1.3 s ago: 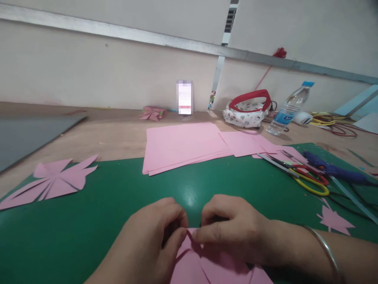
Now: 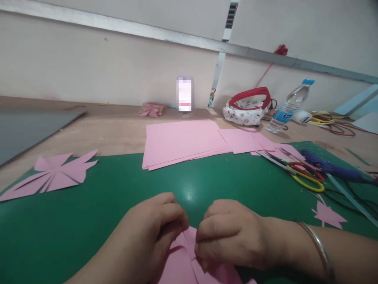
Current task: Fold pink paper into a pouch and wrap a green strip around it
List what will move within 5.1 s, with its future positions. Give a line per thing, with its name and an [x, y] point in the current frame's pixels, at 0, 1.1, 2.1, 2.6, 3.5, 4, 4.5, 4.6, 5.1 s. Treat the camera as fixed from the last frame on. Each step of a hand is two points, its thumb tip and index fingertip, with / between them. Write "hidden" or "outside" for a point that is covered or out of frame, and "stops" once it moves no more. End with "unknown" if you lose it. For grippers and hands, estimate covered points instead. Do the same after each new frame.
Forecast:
folded pink paper pouch: [195, 264] [199, 263] [204, 267] [207, 270] [201, 265] [205, 262] [208, 266] [208, 267] [212, 267]
left hand: [180, 221]/[182, 241] [166, 236]/[171, 250] [166, 239]/[166, 251] [174, 237]/[171, 256] [178, 237]/[172, 247] [199, 233]/[196, 253] [203, 232]/[188, 272] [205, 238]/[193, 266] [209, 231]/[177, 263]
right hand: [200, 266]/[202, 261] [207, 234]/[210, 241] [205, 239]/[211, 240] [218, 240]/[226, 244] [220, 235]/[226, 242] [206, 225]/[194, 223] [213, 225]/[198, 238] [214, 224]/[199, 238] [214, 227]/[203, 235]

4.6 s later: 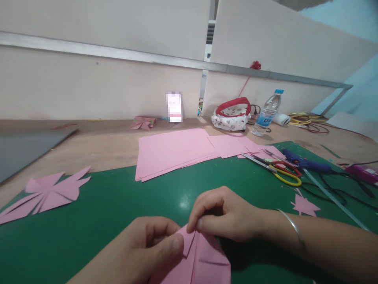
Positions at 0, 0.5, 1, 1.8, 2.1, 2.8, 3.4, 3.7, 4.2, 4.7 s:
folded pink paper pouch: [195, 260] [197, 260] [205, 273] [190, 248] [188, 251] [181, 262] [183, 270] [189, 275] [184, 265] [190, 264]
left hand: [191, 235]/[183, 263] [194, 229]/[168, 261] [195, 236]/[183, 268] [177, 209]/[172, 199] [171, 241]/[179, 198] [168, 231]/[182, 225] [167, 238]/[183, 236] [161, 251]/[178, 262] [172, 240]/[187, 221] [168, 237]/[182, 227]
right hand: [200, 223]/[186, 237] [200, 226]/[190, 234] [190, 234]/[195, 240] [192, 206]/[192, 213] [189, 206]/[199, 218] [211, 237]/[200, 226] [207, 231]/[190, 237] [201, 245]/[187, 248] [189, 254]/[188, 230] [193, 233]/[193, 239]

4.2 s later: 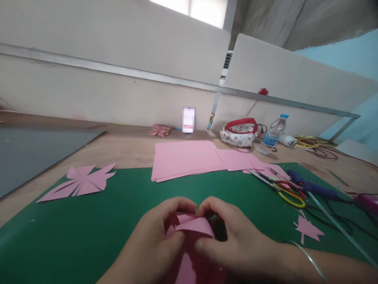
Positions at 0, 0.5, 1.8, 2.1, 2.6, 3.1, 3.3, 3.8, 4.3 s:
folded pink paper pouch: [195, 252] [199, 253] [195, 242] [194, 247] [202, 252] [194, 241] [193, 238] [199, 237] [205, 254]
left hand: [187, 230]/[199, 217] [183, 228]/[193, 223] [186, 194]/[171, 187] [197, 219]/[183, 196] [201, 221]/[201, 221] unknown
right hand: [199, 245]/[199, 226] [202, 230]/[203, 233] [203, 215]/[208, 217] [201, 227]/[199, 225] [201, 222]/[198, 227] [204, 211]/[205, 215] [203, 211]/[206, 213] [207, 201]/[207, 199] [209, 220]/[195, 219]

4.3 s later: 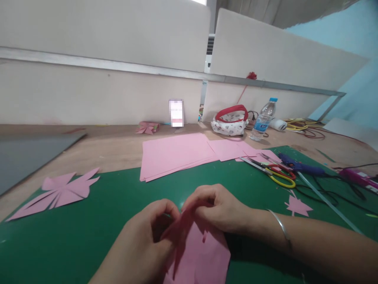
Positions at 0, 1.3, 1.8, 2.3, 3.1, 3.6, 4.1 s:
folded pink paper pouch: [196, 248] [184, 229] [197, 230] [189, 237] [186, 232] [184, 233] [189, 241]
left hand: [183, 226]/[178, 231] [183, 208]/[191, 213] unknown
right hand: [200, 214]/[184, 215] [195, 212]/[190, 214] [191, 213]/[189, 217] [187, 231]/[189, 222] [194, 215]/[184, 220] [194, 211]/[186, 225] [190, 219]/[187, 237]

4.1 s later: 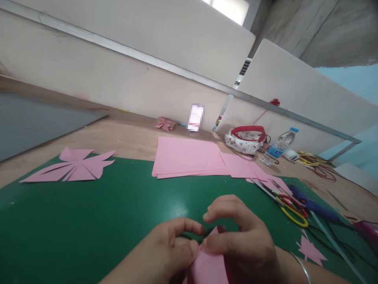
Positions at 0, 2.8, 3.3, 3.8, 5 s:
folded pink paper pouch: [208, 260] [213, 244] [216, 258] [209, 260] [202, 280]
right hand: [215, 235]/[209, 255] [217, 220]/[227, 228] [206, 231]/[209, 216] [217, 238]/[205, 198] [214, 271]/[231, 259]

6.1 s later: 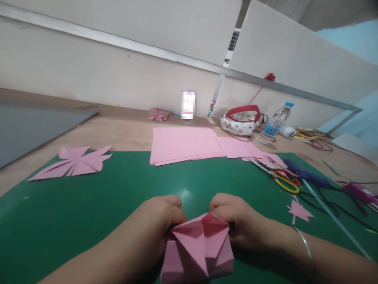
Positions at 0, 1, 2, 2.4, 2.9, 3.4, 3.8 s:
folded pink paper pouch: [198, 248] [199, 257] [197, 232] [196, 241] [194, 244] [195, 247] [196, 243]
left hand: [176, 233]/[173, 247] [175, 234]/[179, 255] [173, 235]/[189, 221] [185, 221]/[187, 239] [185, 221]/[184, 233] [178, 220]/[191, 226] [179, 214]/[174, 230]
right hand: [209, 232]/[221, 238] [210, 237]/[212, 241] [216, 224]/[229, 235] [209, 221]/[210, 222] [206, 215]/[209, 222] [208, 215]/[200, 220] [212, 214]/[208, 217]

